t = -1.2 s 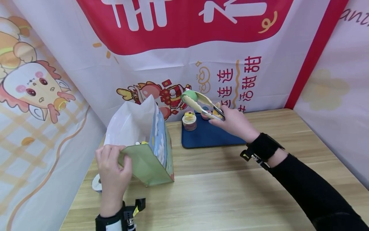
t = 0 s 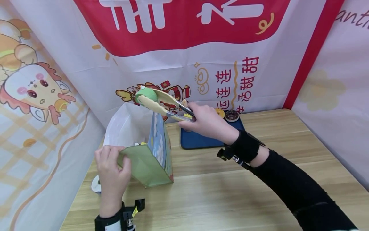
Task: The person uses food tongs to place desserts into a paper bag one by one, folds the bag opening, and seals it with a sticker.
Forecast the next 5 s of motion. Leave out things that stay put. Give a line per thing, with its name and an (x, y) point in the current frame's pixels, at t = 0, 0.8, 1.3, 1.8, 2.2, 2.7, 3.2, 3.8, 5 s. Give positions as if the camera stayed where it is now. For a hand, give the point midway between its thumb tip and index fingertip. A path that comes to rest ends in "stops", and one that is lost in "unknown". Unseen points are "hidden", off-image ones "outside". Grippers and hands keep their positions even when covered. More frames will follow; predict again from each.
cream-tipped food tongs: (169, 107) (157, 121) (158, 121) (178, 112) (196, 110) (218, 112) (231, 114) (237, 118) (240, 123)
green round cake: (146, 96) (132, 113) (144, 133) hidden hidden hidden hidden hidden hidden
right hand: (179, 118) (169, 130) (169, 129) (187, 124) (203, 123) (222, 123) (232, 123) (239, 128) (243, 132)

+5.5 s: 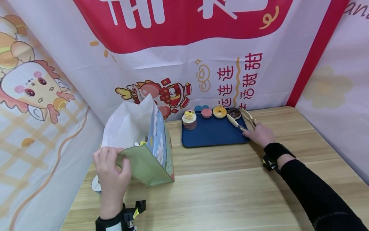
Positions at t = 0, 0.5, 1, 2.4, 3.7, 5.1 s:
cream-tipped food tongs: (243, 123) (243, 122) (244, 120) (215, 104) (169, 112) (184, 106)
chocolate donut: (234, 113) (234, 113) (236, 110) (199, 93) (144, 99) hidden
right hand: (246, 132) (247, 132) (248, 130) (221, 114) (181, 121) (194, 117)

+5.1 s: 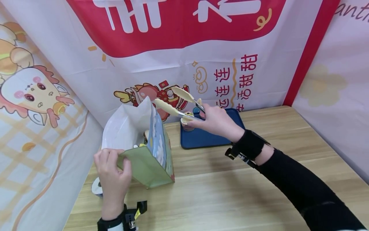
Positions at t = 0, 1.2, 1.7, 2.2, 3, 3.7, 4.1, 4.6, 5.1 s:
cream-tipped food tongs: (182, 107) (196, 123) (197, 125) (196, 127) (198, 128) (196, 122) (196, 118) (192, 115) (189, 110)
cream cupcake with yellow topping: (187, 123) (187, 123) (187, 123) (187, 123) (189, 121) (187, 116) (186, 112) (181, 107) (175, 101)
right hand: (192, 118) (203, 128) (203, 132) (201, 135) (202, 134) (202, 128) (201, 122) (199, 121) (197, 119)

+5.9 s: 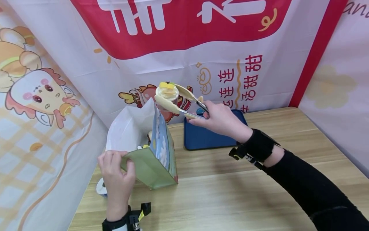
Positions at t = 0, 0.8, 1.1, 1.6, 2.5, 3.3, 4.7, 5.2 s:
cream-tipped food tongs: (184, 105) (161, 115) (159, 118) (159, 119) (179, 107) (211, 109) (225, 117) (229, 119)
cream cupcake with yellow topping: (167, 94) (137, 102) (136, 108) (141, 113) (148, 139) stops
right hand: (195, 118) (173, 122) (170, 126) (171, 129) (188, 114) (216, 117) (230, 124) (231, 130)

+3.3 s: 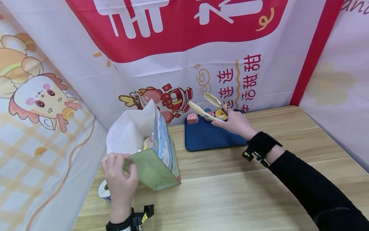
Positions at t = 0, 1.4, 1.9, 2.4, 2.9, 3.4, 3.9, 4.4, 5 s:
cream-tipped food tongs: (210, 110) (225, 117) (229, 119) (230, 120) (231, 121) (231, 119) (228, 114) (220, 109) (212, 107)
yellow donut: (221, 115) (221, 115) (221, 115) (221, 115) (221, 113) (221, 111) (217, 106) (207, 101) (195, 96)
right hand: (216, 117) (230, 124) (231, 129) (232, 130) (233, 128) (233, 128) (230, 125) (224, 120) (216, 116)

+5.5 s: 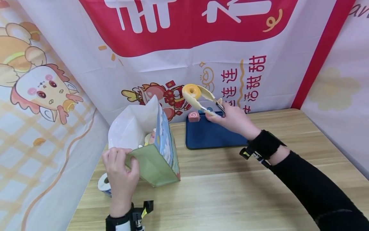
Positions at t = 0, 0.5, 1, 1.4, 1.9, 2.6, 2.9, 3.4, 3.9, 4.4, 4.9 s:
cream-tipped food tongs: (207, 103) (195, 103) (183, 106) (171, 112) (165, 119) (169, 115) (183, 106) (203, 106) (210, 111) (215, 116) (217, 121)
yellow donut: (191, 92) (177, 90) (162, 92) (149, 99) (142, 106) hidden hidden hidden hidden hidden hidden
right hand: (211, 114) (203, 116) (190, 117) (181, 122) (175, 124) (181, 124) (192, 118) (207, 116) (215, 120) (218, 125) (220, 129)

